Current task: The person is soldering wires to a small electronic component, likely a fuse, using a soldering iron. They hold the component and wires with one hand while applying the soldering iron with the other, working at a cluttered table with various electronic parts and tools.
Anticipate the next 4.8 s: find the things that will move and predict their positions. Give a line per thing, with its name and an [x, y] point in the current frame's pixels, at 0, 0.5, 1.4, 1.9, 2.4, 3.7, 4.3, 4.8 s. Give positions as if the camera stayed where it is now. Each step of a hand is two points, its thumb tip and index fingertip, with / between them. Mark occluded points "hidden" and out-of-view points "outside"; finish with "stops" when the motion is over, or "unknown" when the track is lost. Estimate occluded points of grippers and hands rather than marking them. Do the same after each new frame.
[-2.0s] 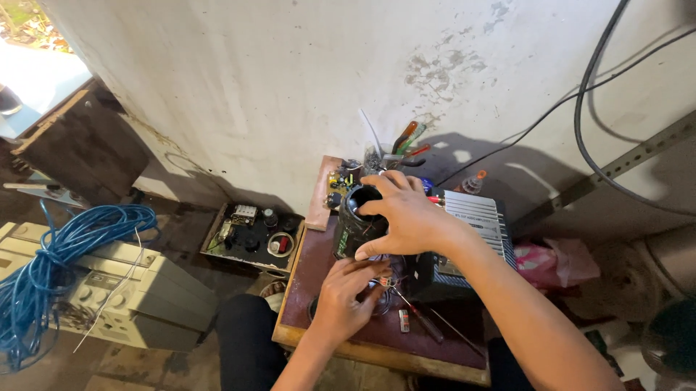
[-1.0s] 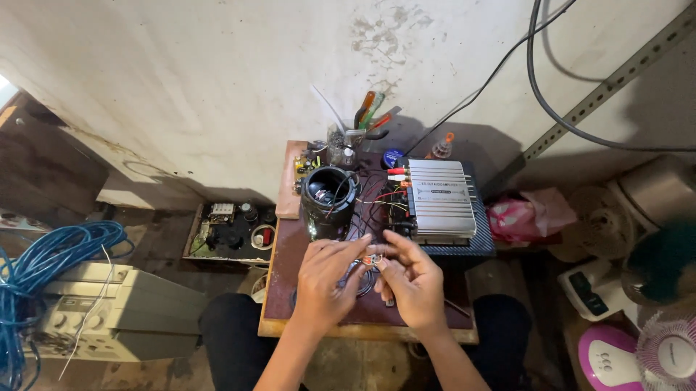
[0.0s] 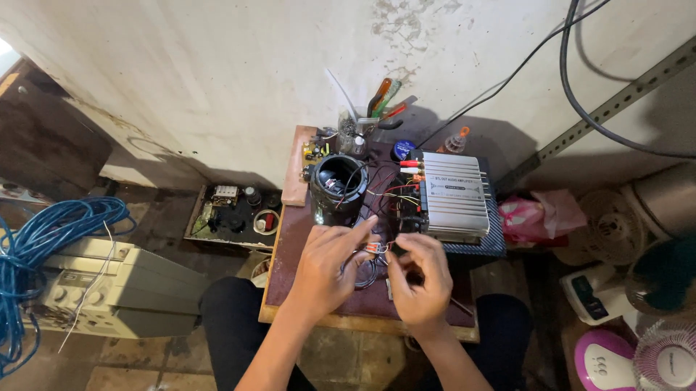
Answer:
left hand: [364, 247]/[372, 219] [367, 248]/[375, 212] [381, 260]/[378, 252] [379, 256]/[378, 251] [371, 249]/[377, 244] [361, 234]/[373, 229] [359, 229]/[380, 227] [364, 233]/[378, 227]
right hand: [391, 253]/[396, 241] [391, 254]/[389, 249] [388, 270]/[386, 267] [386, 268]/[386, 265] [387, 268]/[386, 266] [407, 167]/[411, 175] [405, 239]/[399, 221] [382, 256]/[389, 224]

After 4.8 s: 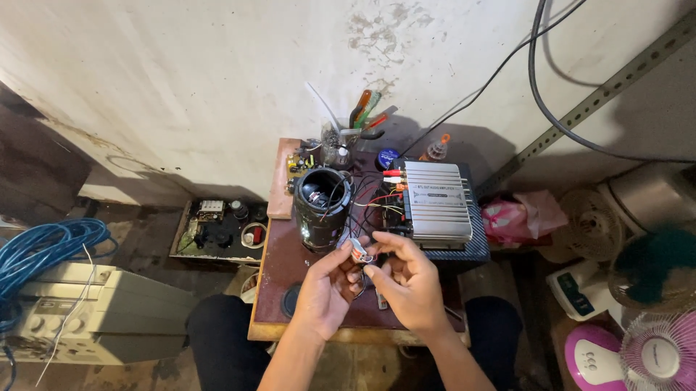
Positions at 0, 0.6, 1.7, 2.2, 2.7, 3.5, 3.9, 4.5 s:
thin black cable with stripped wire ends: [372, 260] [366, 272] [370, 273] [369, 277] [368, 275] [366, 271] [365, 272] [361, 276]
left hand: [350, 245]/[364, 239] [352, 257]/[362, 242] [364, 278]/[357, 252] [362, 280]/[355, 252] [360, 282]/[356, 256] [354, 280]/[345, 253] [351, 276]/[343, 250] [350, 274]/[342, 248]
right hand: [368, 268]/[374, 236] [365, 276]/[365, 278] [367, 277]/[371, 280] [368, 281]/[370, 282] [364, 270]/[369, 255] [375, 256]/[366, 253] [376, 269]/[367, 263] [366, 283]/[364, 269]

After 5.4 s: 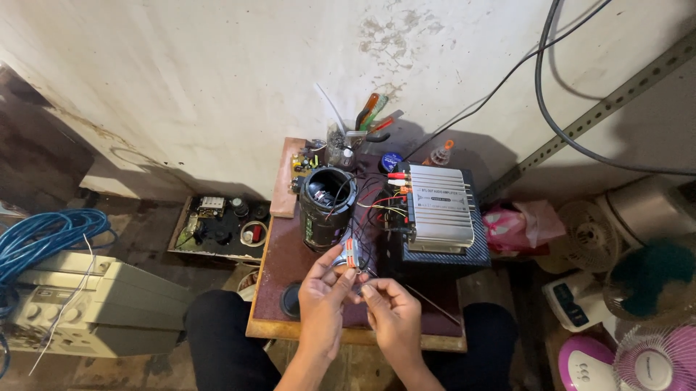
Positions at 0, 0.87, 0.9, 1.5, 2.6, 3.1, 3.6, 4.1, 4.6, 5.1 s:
grey and orange lever wire connector: [352, 254] [349, 262] [349, 262] [349, 263] [327, 243] [322, 239] [326, 247] [335, 256] [332, 256] [339, 262]
thin black cable with stripped wire ends: [362, 276] [364, 279] [364, 279] [362, 279] [343, 262] [339, 261] [344, 264] [351, 267] [348, 268] [354, 269]
left hand: [354, 272]/[343, 248] [351, 279]/[342, 258] [351, 279]/[343, 258] [351, 281]/[343, 260] [340, 256]/[341, 257] [330, 249]/[339, 250] [338, 259]/[334, 269] [339, 263]/[343, 263] [335, 265]/[342, 271] [341, 272]/[348, 277]
right hand: [367, 289]/[363, 292] [374, 282]/[371, 271] [371, 281]/[369, 270] [367, 277]/[365, 286] [405, 250]/[399, 246] [397, 276]/[389, 271] [358, 297]/[361, 274] [369, 297]/[367, 283] [407, 177]/[401, 173] [390, 174]/[394, 185]

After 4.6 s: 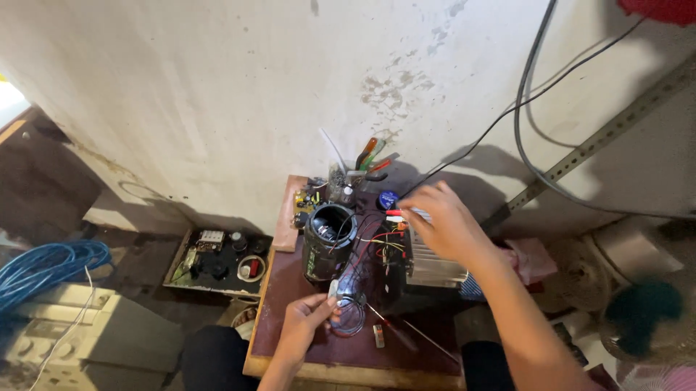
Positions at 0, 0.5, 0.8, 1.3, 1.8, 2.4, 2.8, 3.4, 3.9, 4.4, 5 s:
grey and orange lever wire connector: [333, 289] [339, 295] [340, 297] [344, 298] [342, 297] [341, 300] [342, 301] [346, 298] [348, 293] [361, 262] [359, 281]
thin black cable with stripped wire ends: [348, 301] [353, 303] [354, 303] [356, 307] [356, 305] [359, 309] [360, 313] [358, 310] [361, 307] [374, 279] [371, 284]
red RCA plug with lead: [394, 213] [389, 208] [388, 208] [380, 207] [441, 211] [432, 349] [428, 347] hidden hidden hidden hidden
left hand: [336, 298]/[342, 304] [341, 306]/[347, 310] [341, 307]/[348, 310] [345, 309]/[352, 307] [344, 307]/[350, 318] [342, 310]/[347, 325] [345, 313]/[351, 315] [348, 308]/[351, 319] [365, 303]/[362, 309] [376, 290]/[371, 285] [348, 287]/[340, 289]
right hand: [405, 214]/[399, 210] [388, 210]/[391, 220] [388, 206]/[395, 219] [375, 205]/[380, 219] [444, 215]/[433, 219] [432, 349]/[428, 344] [423, 356]/[425, 343] [364, 331]/[366, 308] [368, 307]/[364, 303] [384, 279]/[377, 275] [378, 281]/[374, 281]

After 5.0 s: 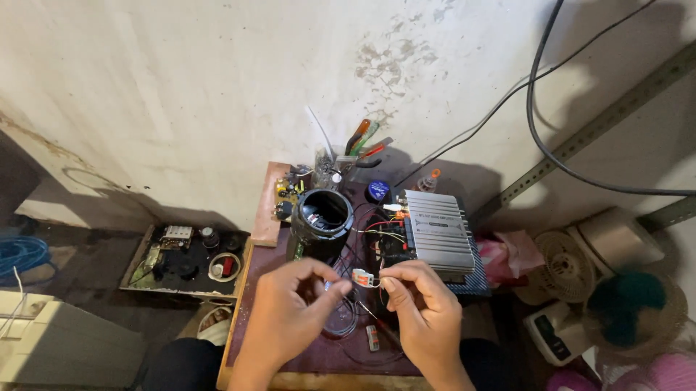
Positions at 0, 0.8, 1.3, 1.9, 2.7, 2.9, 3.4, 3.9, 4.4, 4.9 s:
grey and orange lever wire connector: [363, 278] [362, 290] [363, 294] [362, 289] [370, 288] [370, 287] [366, 283] stops
left hand: [349, 285]/[339, 289] [353, 288]/[371, 279] [342, 293]/[372, 283] [354, 289]/[370, 279] [368, 291]/[372, 261] [369, 290]/[371, 260] [366, 287]/[364, 254] [366, 288]/[367, 257] [368, 292]/[365, 271] [361, 288]/[368, 282]
right hand: [386, 278]/[381, 278] [388, 285]/[382, 273] [384, 285]/[380, 270] [382, 289]/[376, 278] [387, 290]/[389, 292] [390, 290]/[387, 291] [382, 293]/[385, 286] [393, 291]/[390, 290] [390, 288]/[391, 291] [390, 283]/[388, 280]

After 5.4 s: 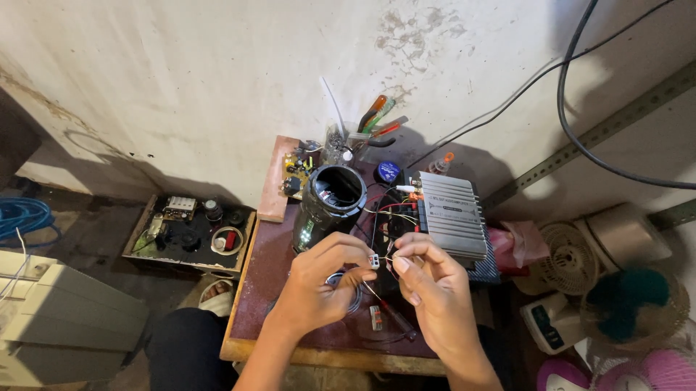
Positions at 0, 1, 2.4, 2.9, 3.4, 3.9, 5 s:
thin black cable with stripped wire ends: [389, 257] [392, 261] [387, 272] [386, 270] [387, 264] [387, 261] [393, 261]
left hand: [370, 266]/[368, 267] [366, 268]/[365, 257] [377, 273]/[368, 271] [370, 266]/[370, 279] [378, 277]/[380, 251] [385, 264]/[388, 263] [387, 270]/[384, 247]
right hand: [399, 262]/[398, 261] [398, 268]/[398, 251] [376, 277]/[369, 278] [377, 274]/[365, 269] [374, 272]/[376, 272] [375, 273]/[370, 268] [393, 266]/[394, 260]

